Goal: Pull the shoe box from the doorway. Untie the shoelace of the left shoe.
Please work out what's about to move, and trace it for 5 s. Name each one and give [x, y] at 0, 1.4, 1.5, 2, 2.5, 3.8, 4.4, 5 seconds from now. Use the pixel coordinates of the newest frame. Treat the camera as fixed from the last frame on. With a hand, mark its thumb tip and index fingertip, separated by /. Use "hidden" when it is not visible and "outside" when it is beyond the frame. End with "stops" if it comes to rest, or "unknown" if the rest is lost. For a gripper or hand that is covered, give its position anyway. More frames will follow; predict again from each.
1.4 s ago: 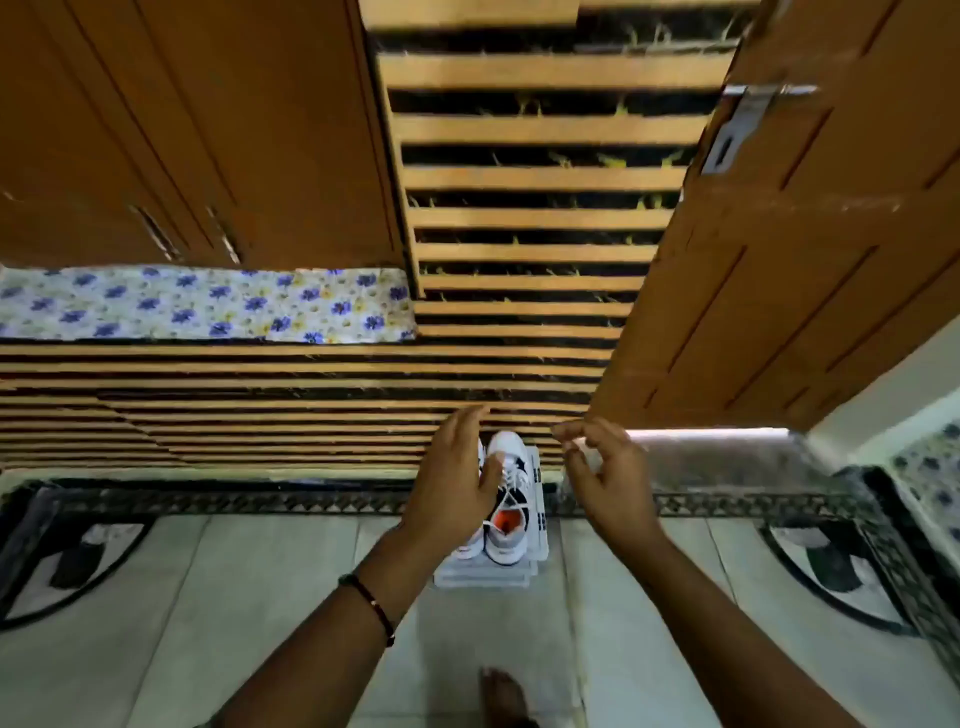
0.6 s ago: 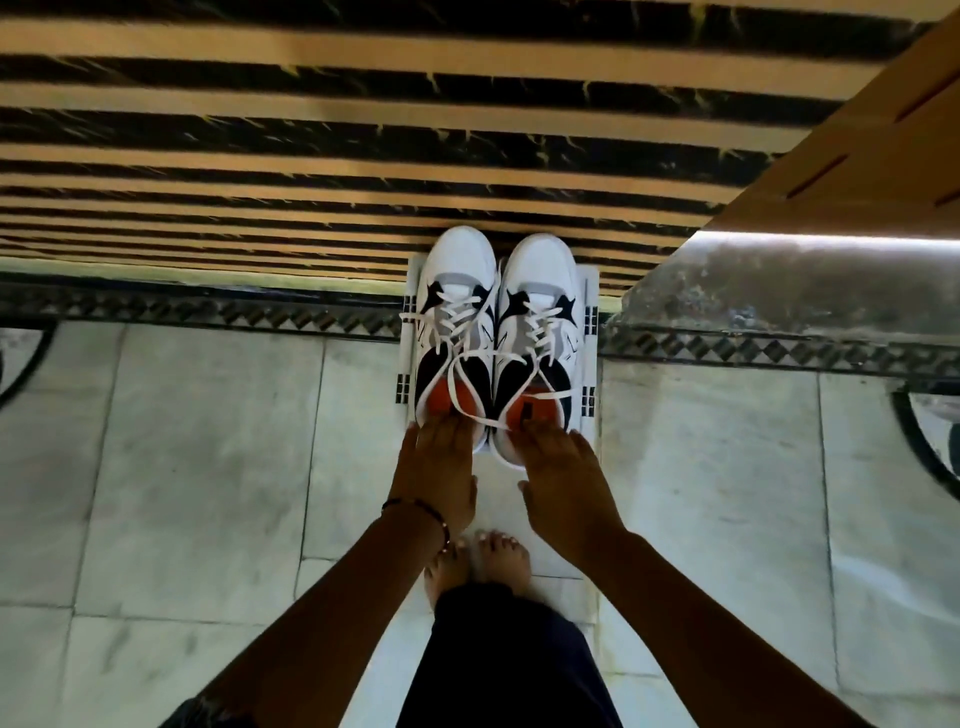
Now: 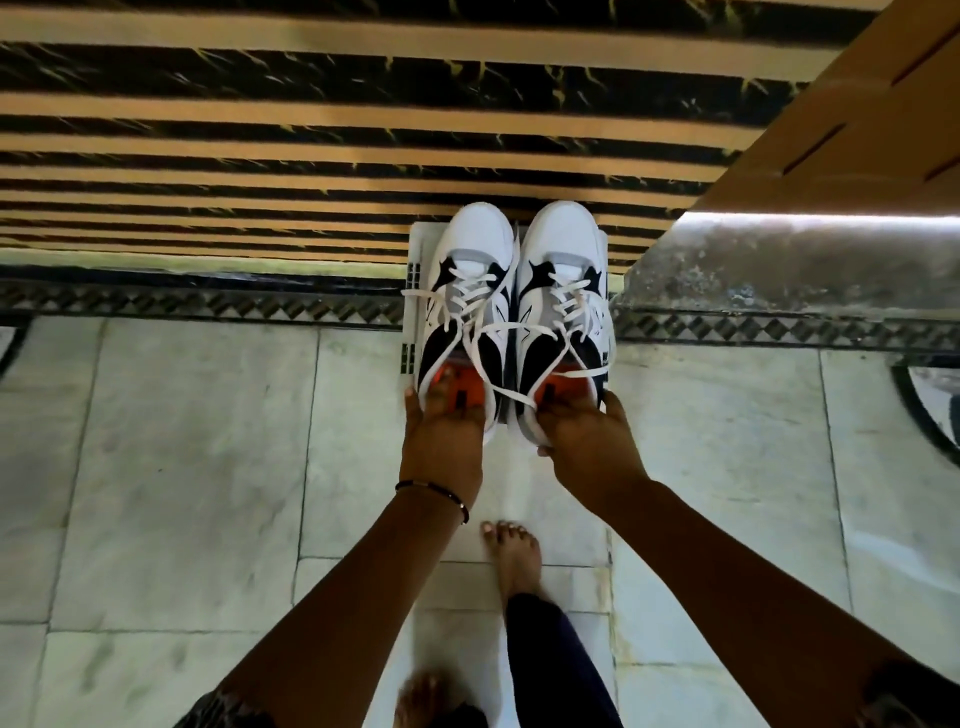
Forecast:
white and black sneaker with orange insole: [468, 318] [460, 523] [459, 519] [458, 562] [455, 583] stops
white and black sneaker with orange insole: [562, 318] [513, 529] [511, 529] [509, 568] [505, 583] stops
white shoelace: [466, 300] [460, 520] [459, 517] [459, 536] [459, 534] [457, 529] [455, 535] [458, 545]
white shoelace: [567, 305] [505, 544] [503, 547] [498, 612] [480, 638] stops
left hand: [466, 429]/[479, 364] [462, 614]/[465, 589] [461, 613]/[465, 590] [484, 607]/[474, 581] [464, 560]/[448, 537] [451, 533]/[468, 530] [446, 551]/[449, 545] [452, 577]/[463, 561]
right hand: [555, 458]/[547, 426] [504, 591]/[503, 564] [502, 593]/[501, 566] [496, 614]/[502, 586] [482, 553]/[493, 560] [444, 553]/[440, 554] [452, 542]/[451, 542] [455, 555]/[452, 554]

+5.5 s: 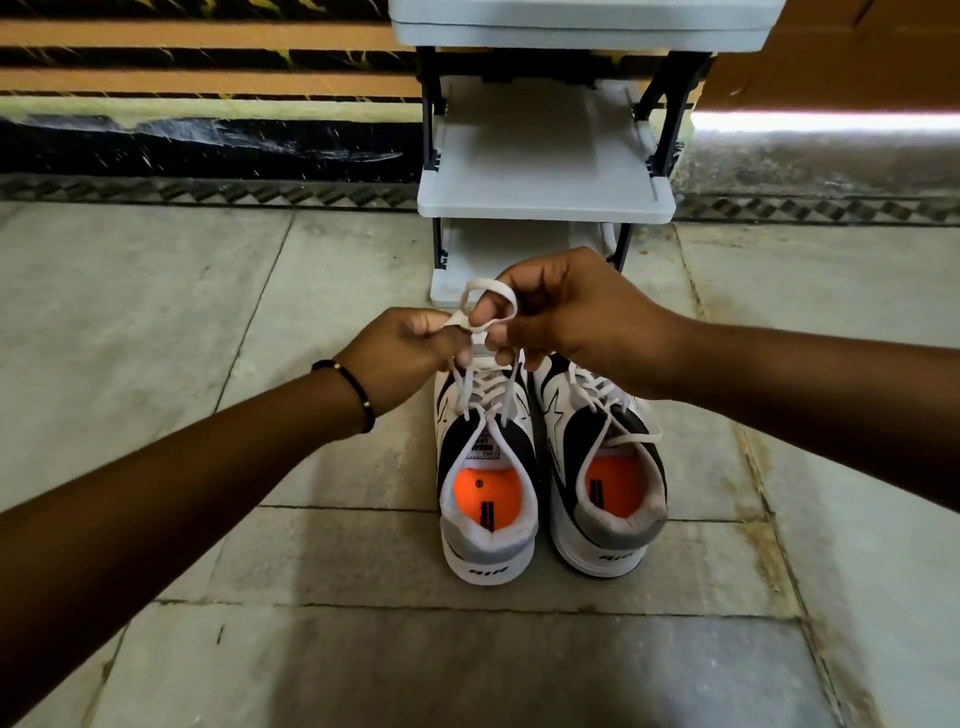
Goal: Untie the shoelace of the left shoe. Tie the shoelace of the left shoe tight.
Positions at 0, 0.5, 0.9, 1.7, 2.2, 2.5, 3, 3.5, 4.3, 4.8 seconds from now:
white shoelace: [483, 342] [486, 353] [488, 390] [485, 413] [481, 409] [478, 411] [478, 404] [478, 385] [480, 394] [481, 393]
left hand: [470, 322]/[477, 355] [394, 278]/[407, 285] [423, 405]/[432, 350] [388, 410]/[421, 422] [370, 394]/[410, 408] [370, 388]/[408, 400] [429, 377]/[448, 395] [461, 394]/[485, 389] [479, 374]/[468, 376] [481, 382]/[480, 380]
right hand: [492, 333]/[474, 324] [561, 302]/[558, 319] [551, 385]/[545, 339] [577, 429]/[558, 432] [582, 422]/[564, 426] [563, 437]/[558, 443] [507, 382]/[506, 399] [489, 389]/[460, 362] [481, 400]/[470, 385] [490, 386]/[482, 381]

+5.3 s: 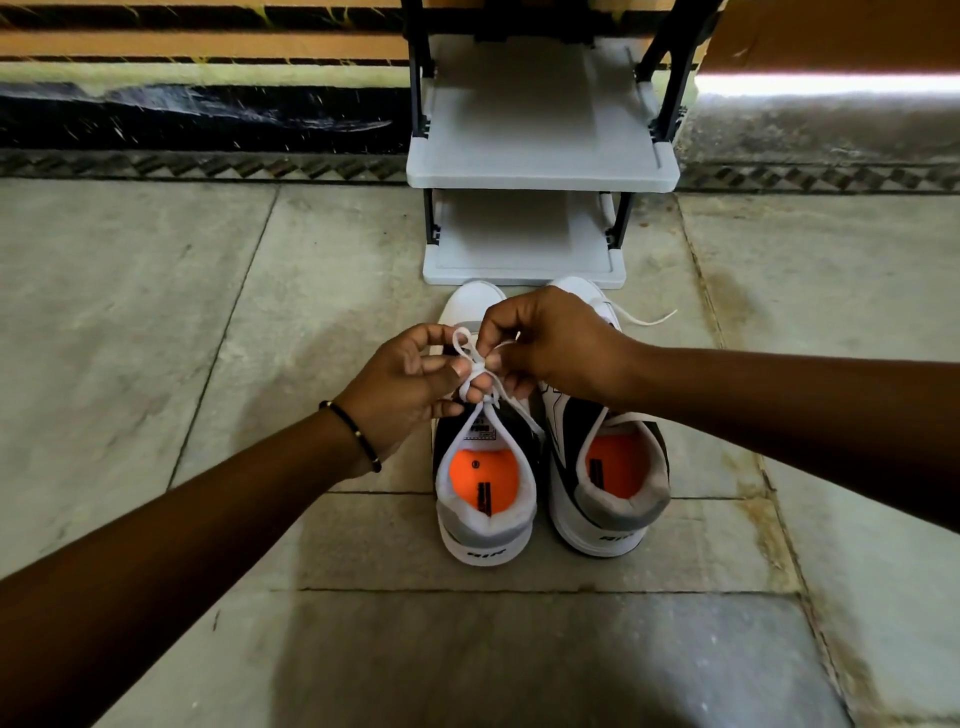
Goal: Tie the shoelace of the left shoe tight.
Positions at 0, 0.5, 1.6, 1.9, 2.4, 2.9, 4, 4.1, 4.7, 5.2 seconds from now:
white and black sneaker with orange insole: [483, 426] [483, 426] [483, 426] [483, 426] [483, 426] [483, 426] [467, 434] [470, 429] [460, 421] [463, 422]
white shoelace: [478, 371] [475, 368] [486, 389] [486, 379] [475, 379] [478, 392] [455, 387] [458, 385] [467, 392] [466, 393]
left hand: [468, 357]/[476, 340] [476, 357]/[475, 352] [484, 376]/[488, 356] [486, 382]/[489, 329] [469, 369]/[494, 349] [433, 369]/[439, 358] [408, 337]/[390, 337] [407, 332]/[389, 331] [472, 462]/[444, 418] [446, 448]/[450, 384]
right hand: [491, 360]/[483, 363] [488, 362]/[474, 364] [491, 368]/[483, 374] [483, 383]/[476, 365] [467, 366]/[499, 372] [527, 395]/[502, 382] [522, 434]/[503, 448] [520, 434]/[504, 446] [500, 478]/[501, 430] [503, 479]/[481, 473]

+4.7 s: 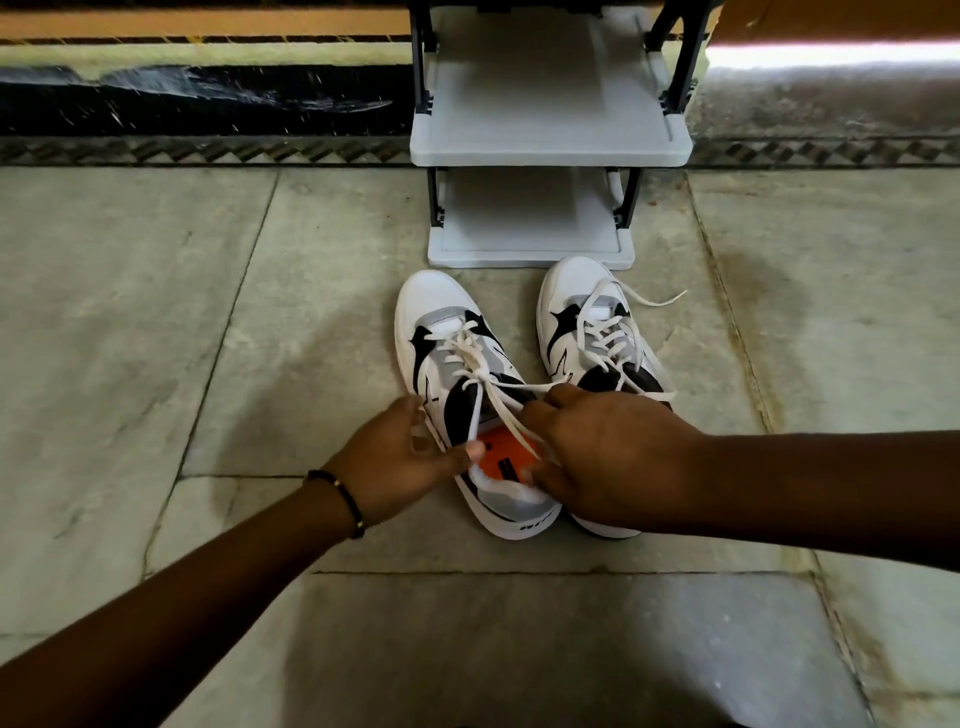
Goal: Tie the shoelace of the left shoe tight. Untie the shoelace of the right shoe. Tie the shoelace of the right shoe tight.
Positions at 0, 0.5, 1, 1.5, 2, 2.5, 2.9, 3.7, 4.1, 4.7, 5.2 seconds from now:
white shoelace: [606, 339] [606, 339] [617, 347] [620, 337] [620, 333] [622, 323] [623, 342] [625, 335] [604, 340] [610, 326] [613, 328]
left hand: [483, 443]/[452, 400] [456, 430]/[459, 365] [468, 394]/[457, 345] [613, 338]/[582, 361] [624, 357]/[624, 315] [625, 289]/[654, 281] [600, 335]/[615, 354] [617, 332]/[651, 327] [549, 253]/[565, 276] [595, 253]/[605, 267] [508, 283]/[521, 271]
right hand: [511, 459]/[511, 411] [514, 459]/[492, 454] [652, 402]/[656, 389] [737, 296]/[729, 309] [631, 369]/[623, 372] [618, 360]/[606, 353] [633, 327]/[626, 342] [645, 335]/[639, 347] [690, 284]/[683, 306] [638, 334]/[644, 353] [676, 313]/[665, 320]

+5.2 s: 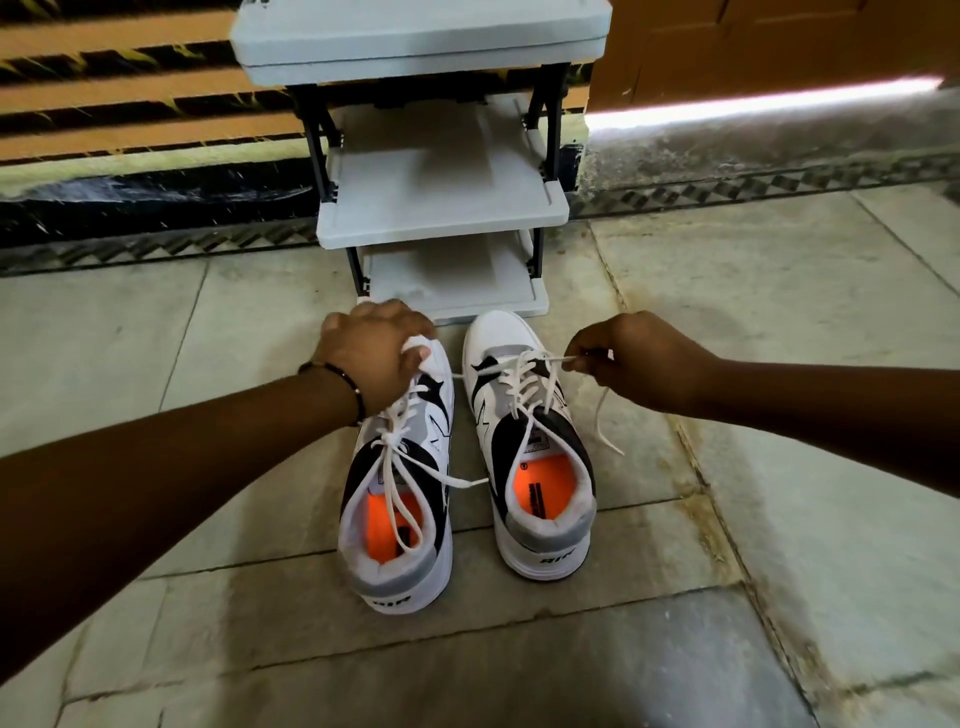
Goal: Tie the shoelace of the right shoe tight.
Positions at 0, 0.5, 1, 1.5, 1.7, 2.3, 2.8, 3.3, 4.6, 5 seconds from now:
white shoelace: [523, 374] [524, 373] [521, 405] [520, 407] [520, 408] [519, 407] [522, 406] [515, 378] [512, 386] [517, 392]
left hand: [417, 346]/[431, 333] [483, 360]/[508, 367] [414, 389]/[429, 397] [408, 394]/[428, 400] [406, 397]/[430, 402] [456, 409]/[475, 421] [474, 375]/[480, 404] [501, 368]/[527, 352] [515, 363]/[513, 366] [509, 368]/[508, 374]
right hand: [567, 356]/[562, 362] [575, 338]/[552, 349] [633, 378]/[605, 396] [643, 387]/[615, 408] [647, 397]/[617, 417] [557, 426]/[561, 425] [563, 396]/[558, 414] [531, 370]/[509, 362] [530, 382]/[522, 387] [532, 372]/[518, 379]

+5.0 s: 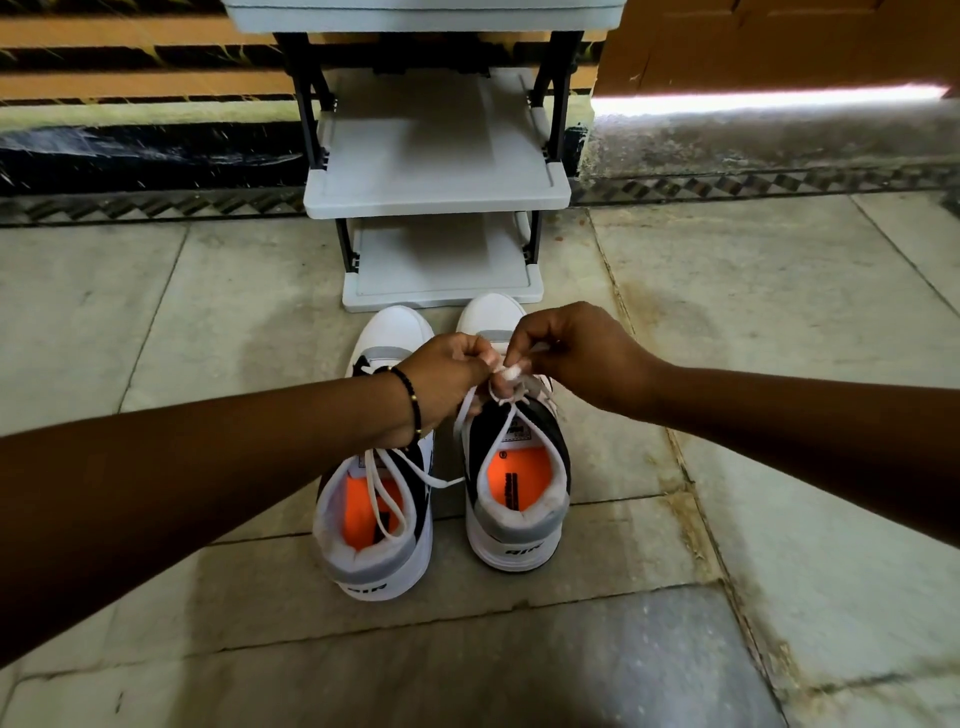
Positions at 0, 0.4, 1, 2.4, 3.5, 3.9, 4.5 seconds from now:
white shoelace: [507, 380] [505, 380] [506, 376] [501, 385] [499, 401] stops
left hand: [500, 355]/[499, 361] [517, 382]/[499, 351] [512, 382]/[514, 357] [500, 379]/[509, 373] [473, 351]/[482, 337] [447, 351]/[474, 330] [412, 364]/[398, 352]
right hand: [524, 360]/[510, 367] [518, 370]/[507, 364] [520, 393]/[534, 390] [501, 395]/[521, 397] [526, 410]/[571, 431] [531, 425]/[564, 440] [545, 445]/[582, 468]

